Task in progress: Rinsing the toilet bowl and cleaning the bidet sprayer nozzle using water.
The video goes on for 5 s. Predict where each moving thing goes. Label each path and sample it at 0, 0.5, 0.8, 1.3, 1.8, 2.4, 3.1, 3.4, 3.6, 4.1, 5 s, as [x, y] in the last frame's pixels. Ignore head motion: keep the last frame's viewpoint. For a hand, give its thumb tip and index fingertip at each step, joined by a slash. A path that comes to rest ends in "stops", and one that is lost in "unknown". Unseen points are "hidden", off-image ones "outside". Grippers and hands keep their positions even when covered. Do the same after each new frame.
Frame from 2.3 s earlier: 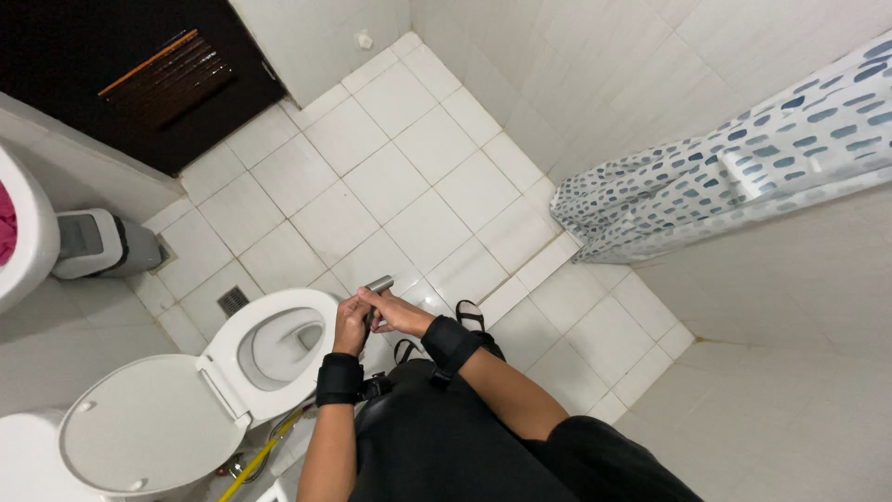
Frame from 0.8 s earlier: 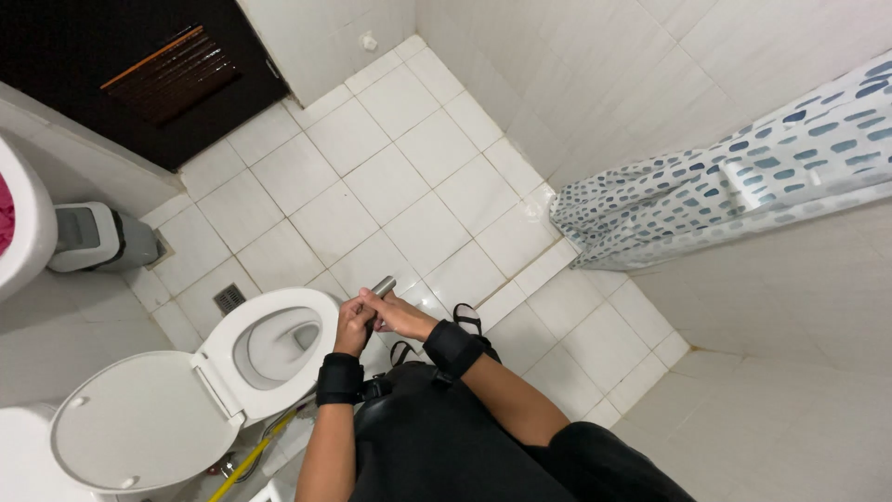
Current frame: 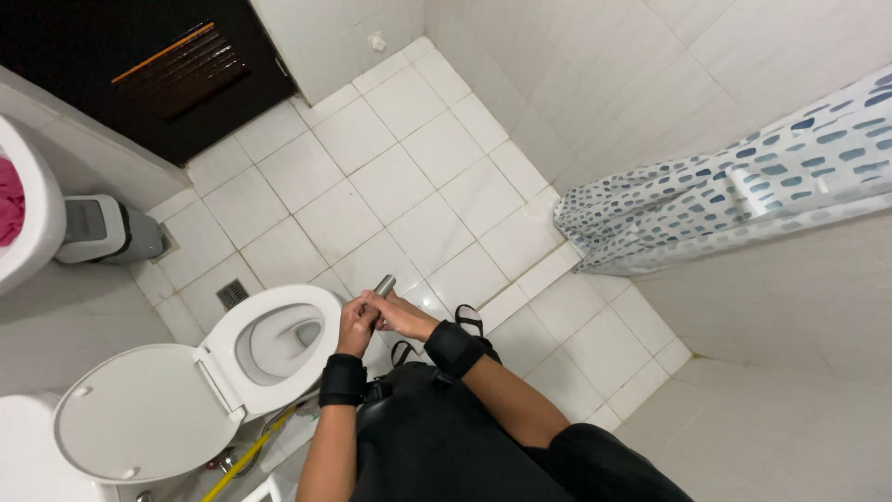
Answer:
left hand: [375, 307]/[381, 310] [380, 304]/[385, 295] [380, 304]/[385, 302] [378, 301]/[381, 288] [380, 297]/[384, 287] [381, 299]/[385, 288] stops
right hand: [366, 290]/[368, 312] [370, 293]/[367, 304] [368, 288]/[367, 305] [366, 292]/[361, 299] [369, 290]/[362, 292] [368, 291]/[364, 288] [369, 293]/[363, 294] [371, 292]/[365, 289] stops

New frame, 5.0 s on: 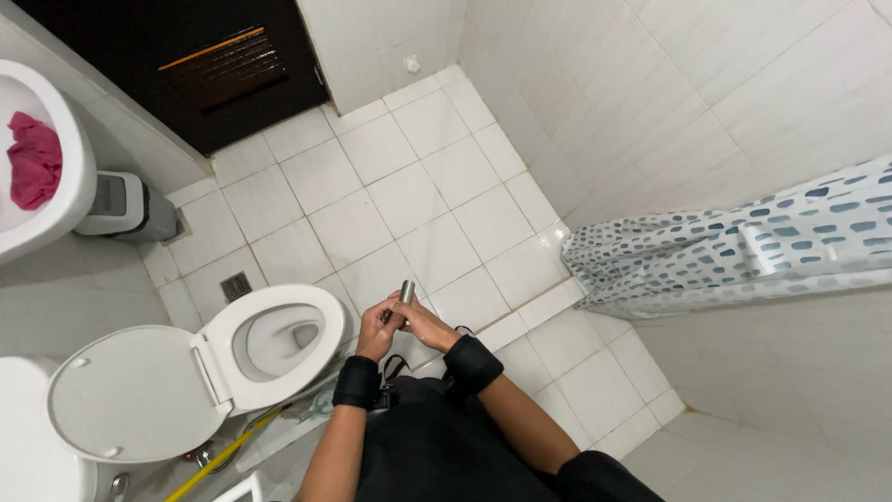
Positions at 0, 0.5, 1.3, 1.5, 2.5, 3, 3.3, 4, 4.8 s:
metal bidet sprayer: [404, 298] [405, 298] [405, 299] [405, 300] [395, 300] [372, 304] [357, 306] [324, 329] [349, 305]
left hand: [403, 310]/[409, 301] [405, 309]/[408, 295] [405, 311]/[408, 298] [405, 313]/[407, 296] [398, 313]/[397, 300] [378, 314]/[371, 302] [364, 317]/[356, 304] [331, 336]/[322, 326] [354, 314]/[346, 304]
right hand: [394, 301]/[387, 299] [396, 301]/[389, 298] [395, 302]/[388, 300] [396, 303]/[389, 299] [387, 301]/[377, 308] [364, 305]/[357, 314] [345, 307]/[344, 324] [314, 333]/[314, 343] [338, 306]/[340, 325]

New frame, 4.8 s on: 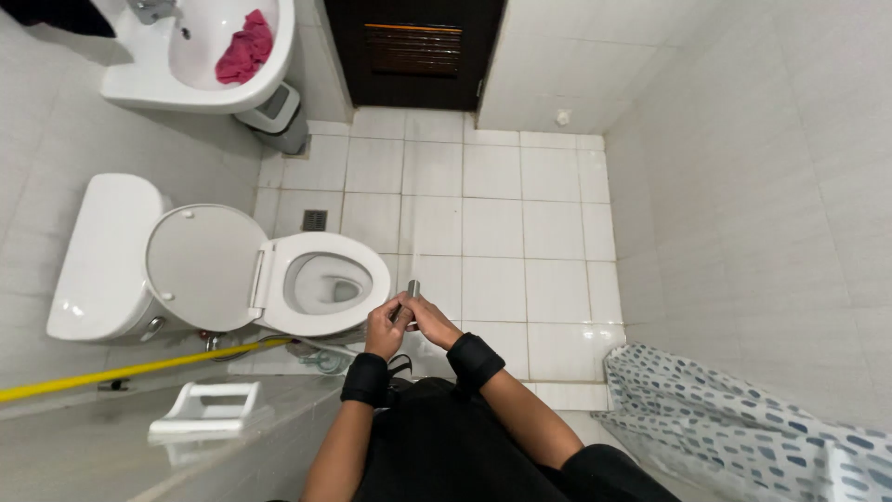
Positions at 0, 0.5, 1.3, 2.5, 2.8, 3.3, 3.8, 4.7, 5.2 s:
metal bidet sprayer: [411, 297] [425, 294] [356, 306] [403, 296] [370, 299] [376, 302] [428, 302] [360, 311] [391, 307]
left hand: [410, 307]/[408, 294] [423, 305]/[422, 291] [358, 316]/[355, 301] [403, 309]/[402, 295] [373, 310]/[370, 295] [378, 313]/[376, 298] [426, 316]/[426, 300] [363, 322]/[357, 307] [392, 317]/[391, 303]
right hand: [404, 294]/[395, 309] [417, 290]/[407, 304] [345, 304]/[340, 317] [396, 295]/[385, 304] [362, 298]/[355, 307] [369, 300]/[363, 309] [420, 298]/[411, 309] [351, 310]/[348, 323] [383, 303]/[377, 312]

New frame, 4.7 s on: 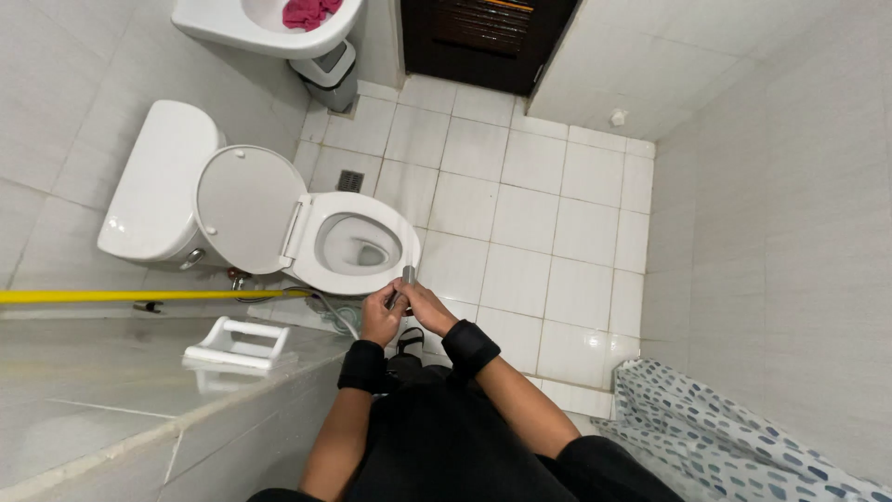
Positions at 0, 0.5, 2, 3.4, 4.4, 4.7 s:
metal bidet sprayer: [406, 283] [436, 284] [418, 280] [411, 280] [489, 299] [477, 292]
left hand: [406, 294]/[402, 278] [436, 294]/[437, 280] [417, 291]/[416, 276] [411, 291]/[410, 275] [486, 307]/[488, 295] [475, 301]/[476, 287]
right hand: [399, 281]/[392, 292] [431, 279]/[421, 287] [414, 279]/[403, 284] [406, 279]/[397, 285] [488, 294]/[472, 298] [476, 288]/[460, 289]

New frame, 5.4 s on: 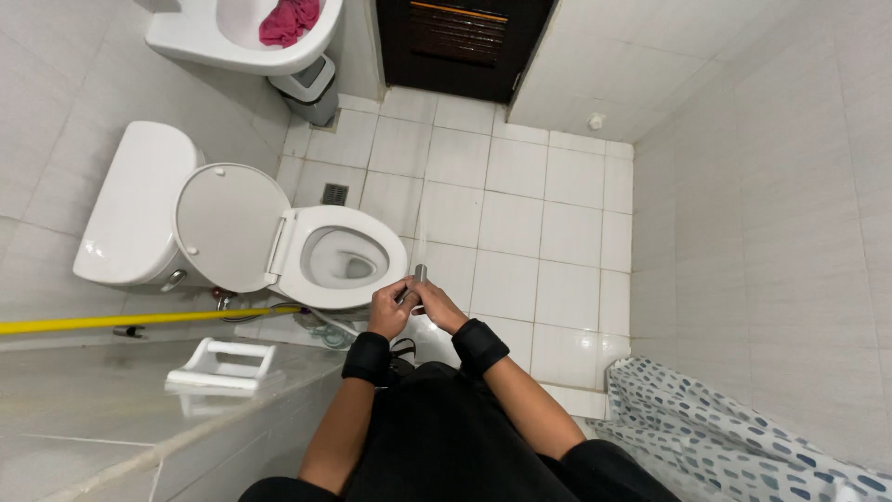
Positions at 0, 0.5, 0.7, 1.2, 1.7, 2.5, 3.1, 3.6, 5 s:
metal bidet sprayer: [417, 282] [454, 286] [477, 291] [488, 295] [479, 292] [470, 289] [471, 291] [470, 294] [469, 300]
left hand: [417, 290]/[416, 278] [451, 294]/[454, 288] [472, 298]/[476, 292] [484, 301]/[489, 294] [470, 299]/[473, 306] [462, 298]/[470, 299] [463, 300]/[474, 293] [461, 304]/[474, 298] [454, 312]/[467, 310]
right hand: [413, 279]/[403, 289] [449, 281]/[435, 290] [473, 287]/[459, 294] [485, 291]/[475, 295] [473, 286]/[461, 298] [464, 287]/[457, 297] [464, 288]/[458, 298] [462, 291]/[455, 302] [462, 296]/[454, 306]

